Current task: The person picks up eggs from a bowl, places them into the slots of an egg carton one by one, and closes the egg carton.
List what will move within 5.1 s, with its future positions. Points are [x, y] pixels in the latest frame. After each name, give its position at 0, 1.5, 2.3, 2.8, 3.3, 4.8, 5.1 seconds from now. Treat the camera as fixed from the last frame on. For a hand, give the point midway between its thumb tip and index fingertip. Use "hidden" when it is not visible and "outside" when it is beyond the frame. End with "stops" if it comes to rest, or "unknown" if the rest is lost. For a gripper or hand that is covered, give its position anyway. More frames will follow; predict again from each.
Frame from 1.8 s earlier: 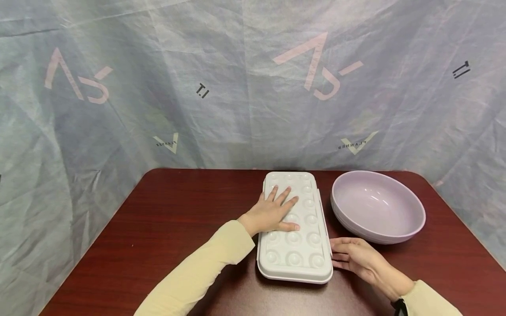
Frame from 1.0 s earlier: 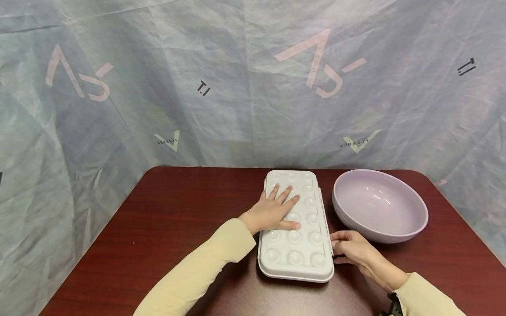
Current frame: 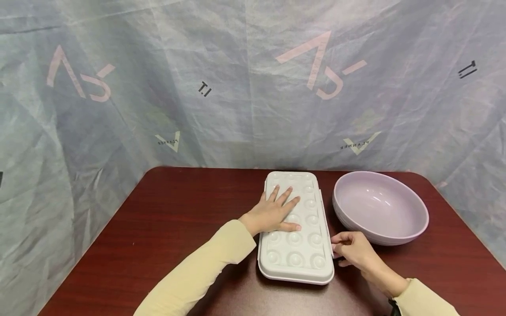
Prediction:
right hand: [333, 247] [323, 248] [323, 238] [320, 202] stops

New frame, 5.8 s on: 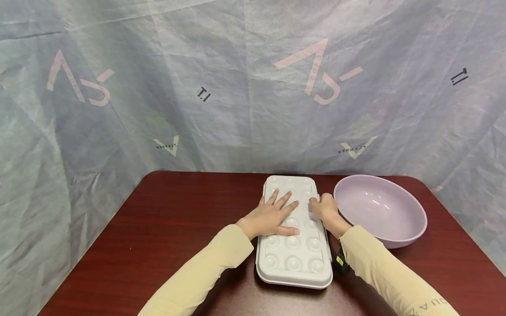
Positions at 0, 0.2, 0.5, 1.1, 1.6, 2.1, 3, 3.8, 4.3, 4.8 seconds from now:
white plastic egg carton: [293, 229] [292, 229] [292, 228] [292, 229] [286, 229] [284, 230] stops

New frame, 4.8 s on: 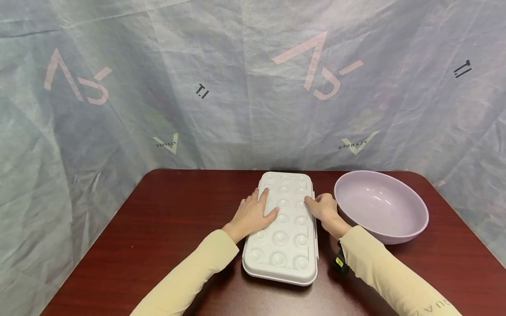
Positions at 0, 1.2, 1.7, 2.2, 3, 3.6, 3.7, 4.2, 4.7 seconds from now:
right hand: [311, 204] [309, 200] [307, 204] [311, 204] [309, 202] [313, 204] [314, 205] [316, 229] [316, 233]

